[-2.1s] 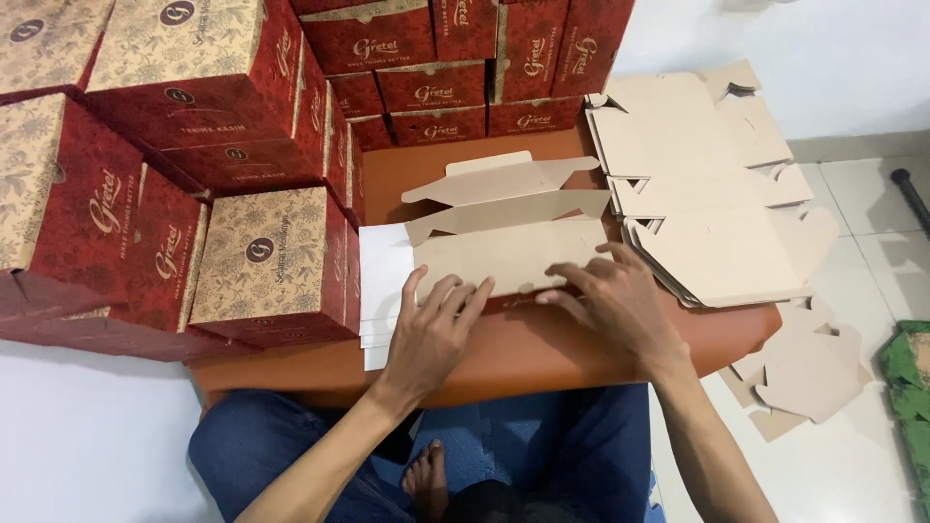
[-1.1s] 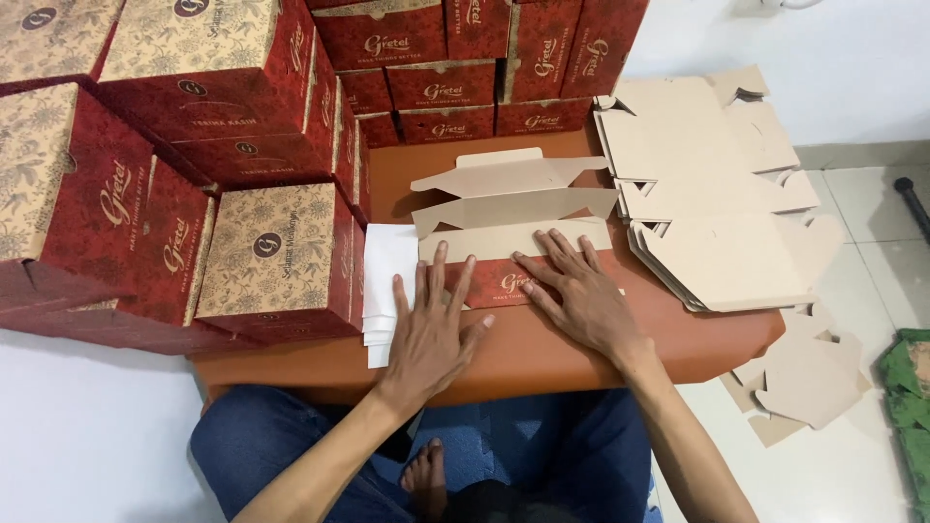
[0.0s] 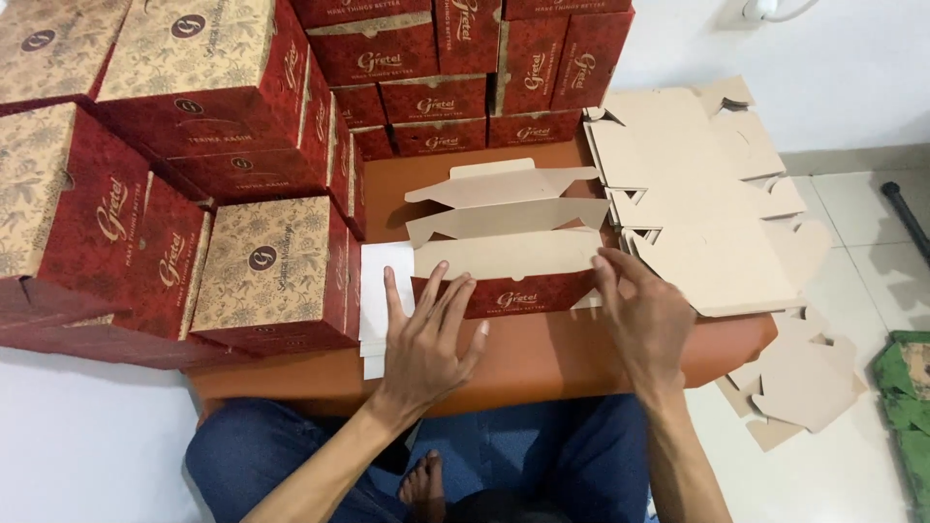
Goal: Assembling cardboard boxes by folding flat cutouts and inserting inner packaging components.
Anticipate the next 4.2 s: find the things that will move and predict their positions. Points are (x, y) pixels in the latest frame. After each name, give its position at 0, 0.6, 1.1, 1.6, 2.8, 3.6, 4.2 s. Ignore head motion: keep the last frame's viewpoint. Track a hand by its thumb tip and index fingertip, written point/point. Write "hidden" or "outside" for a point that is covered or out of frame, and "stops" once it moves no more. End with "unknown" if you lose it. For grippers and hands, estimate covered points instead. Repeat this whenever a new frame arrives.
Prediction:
left hand: (488, 323)/(476, 279) (509, 370)/(502, 317) (504, 378)/(499, 319) (504, 379)/(499, 318) (506, 381)/(498, 317) (486, 341)/(486, 303) (456, 304)/(448, 279)
right hand: (597, 264)/(600, 257) (529, 281)/(532, 226) (528, 284)/(545, 224) (566, 257)/(574, 212) (564, 233)/(582, 212) (528, 285)/(521, 254) (534, 289)/(525, 258)

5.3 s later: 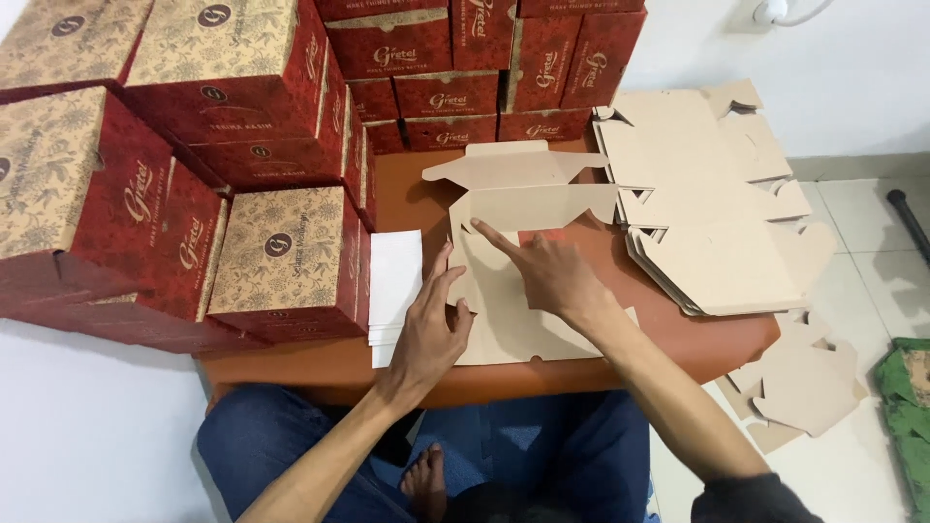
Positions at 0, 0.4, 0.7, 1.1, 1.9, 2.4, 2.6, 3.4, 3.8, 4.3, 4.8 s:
red and tan folding cardboard box: (526, 240) (521, 241) (520, 240) (518, 248) (520, 247) (524, 250) (521, 249) (526, 252) (532, 251) (576, 239) (581, 242)
left hand: (461, 303)/(466, 270) (460, 308)/(464, 276) (465, 308)/(471, 276) (507, 336)/(507, 283) (513, 341)/(516, 296) stops
right hand: (534, 274)/(480, 226) (526, 258)/(460, 214) (524, 261)/(463, 214) (538, 256)/(506, 205) (539, 269)/(509, 265) (590, 187)/(585, 169) (584, 162)/(588, 144) (600, 157)/(605, 146) (630, 160)/(625, 164) (705, 185)/(700, 170) (729, 221)/(729, 203)

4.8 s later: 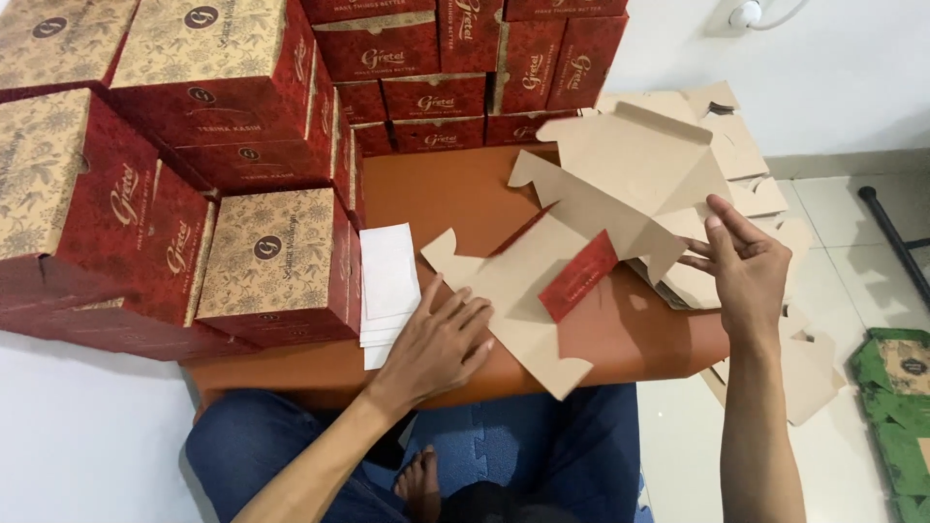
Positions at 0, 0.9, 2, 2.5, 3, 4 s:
red and tan folding cardboard box: (570, 241) (532, 251) (524, 234) (510, 231) (512, 229) (519, 234)
left hand: (495, 345)/(496, 311) (436, 342)/(482, 316) (483, 281)/(482, 263) (494, 278)/(492, 242) (488, 284)/(489, 249) (492, 284)/(494, 264)
right hand: (711, 218)/(710, 201) (562, 281)/(556, 258) (518, 271)/(504, 270) (510, 277)/(501, 271) (509, 277)/(502, 268) (544, 273)/(548, 265)

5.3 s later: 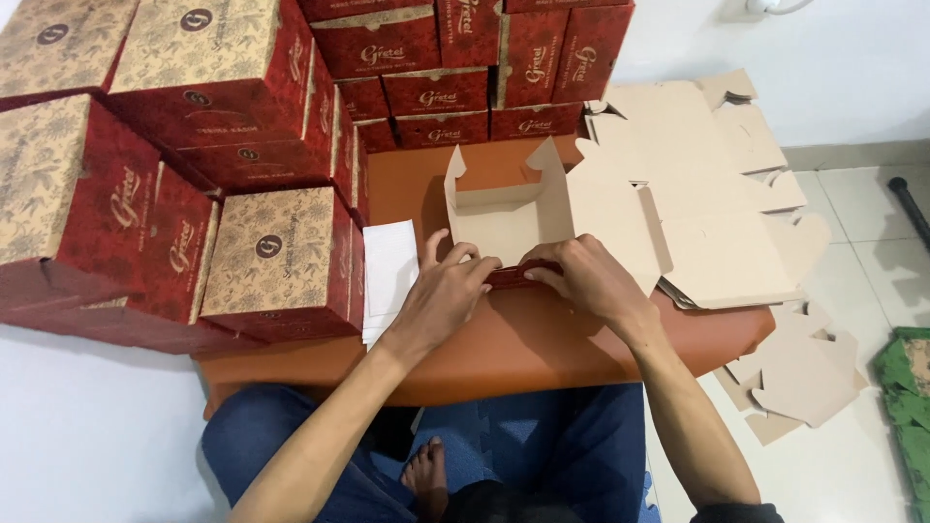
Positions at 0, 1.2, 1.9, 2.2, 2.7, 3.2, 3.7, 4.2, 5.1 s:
red and tan folding cardboard box: (511, 230) (513, 230) (509, 229) (507, 227) (508, 227) (509, 230) (506, 227) (505, 226) (518, 253)
left hand: (489, 288)/(498, 264) (496, 282)/(498, 268) (495, 280)/(495, 273) (495, 281)/(495, 272) (496, 281)/(494, 271) (493, 281)/(492, 268) (493, 283)/(494, 267) (494, 279)/(493, 271) (507, 319)/(503, 299)
right hand: (530, 271)/(525, 269) (527, 275)/(526, 272) (525, 278)/(524, 278) (523, 276)/(518, 271) (522, 281)/(514, 270) (518, 270)/(516, 272) (520, 280)/(529, 276) (513, 284)/(521, 278) (555, 301)/(558, 298)

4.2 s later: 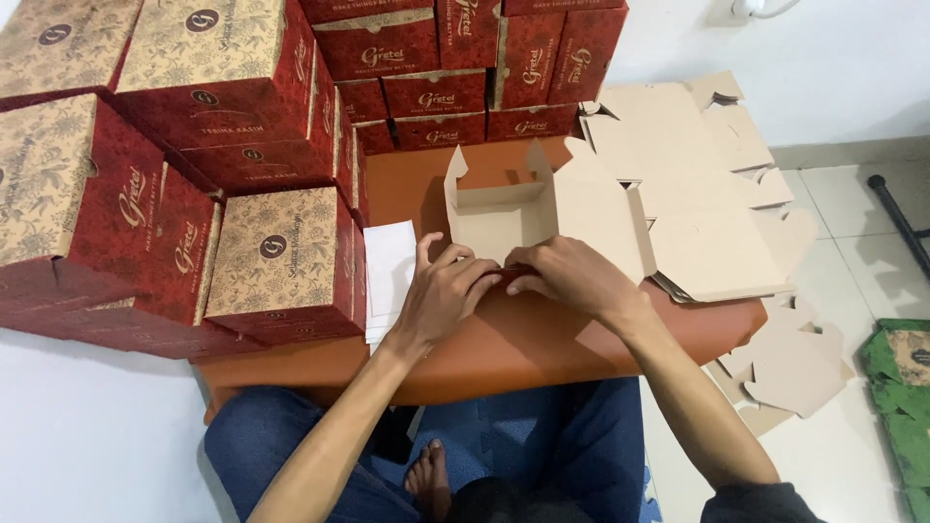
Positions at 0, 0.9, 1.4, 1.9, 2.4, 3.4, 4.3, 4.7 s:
red and tan folding cardboard box: (506, 225) (520, 251) (554, 294) (535, 262) (531, 229) (535, 225) stops
left hand: (495, 278)/(495, 270) (511, 316)/(506, 296) (461, 270)/(471, 248) (507, 313)/(513, 278) (511, 286)/(512, 270) (515, 286)/(526, 253) (504, 289)/(525, 268) (500, 290)/(528, 264)
right hand: (515, 282)/(522, 276) (557, 298)/(560, 294) (601, 274)/(594, 267) (544, 205)/(532, 206) (598, 251)/(569, 246) (557, 267)/(573, 265) (567, 259)/(579, 256) (563, 264)/(575, 254)

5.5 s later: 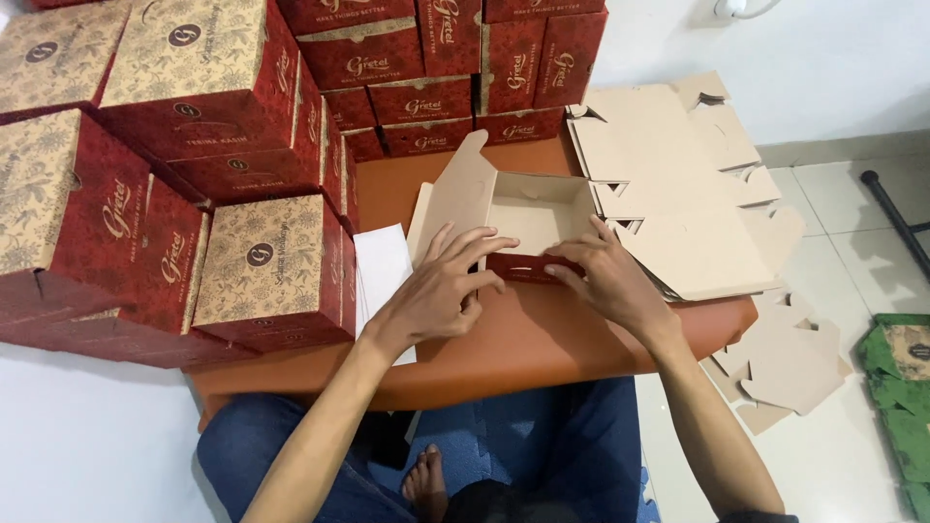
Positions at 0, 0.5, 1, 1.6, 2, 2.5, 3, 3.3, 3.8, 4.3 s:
red and tan folding cardboard box: (523, 225) (521, 223) (520, 223) (521, 223) (521, 223) (521, 222) (516, 221) (518, 227) (508, 240) (505, 237)
left hand: (473, 298)/(499, 292) (508, 272)/(510, 268) (513, 264)/(508, 253) (511, 261)/(512, 248) (502, 265)/(511, 245) (499, 273)/(506, 251) (511, 269)/(512, 266) (517, 277)/(524, 271) (491, 259)/(469, 263) (412, 288)/(391, 269)
right hand: (542, 271)/(544, 254) (541, 276)/(544, 262) (540, 280)/(541, 262) (539, 278)/(541, 260) (539, 276)/(543, 261) (533, 280)/(535, 266) (528, 282)/(535, 269) (543, 232)/(550, 226) (559, 231)/(555, 215) (552, 236)/(546, 223)

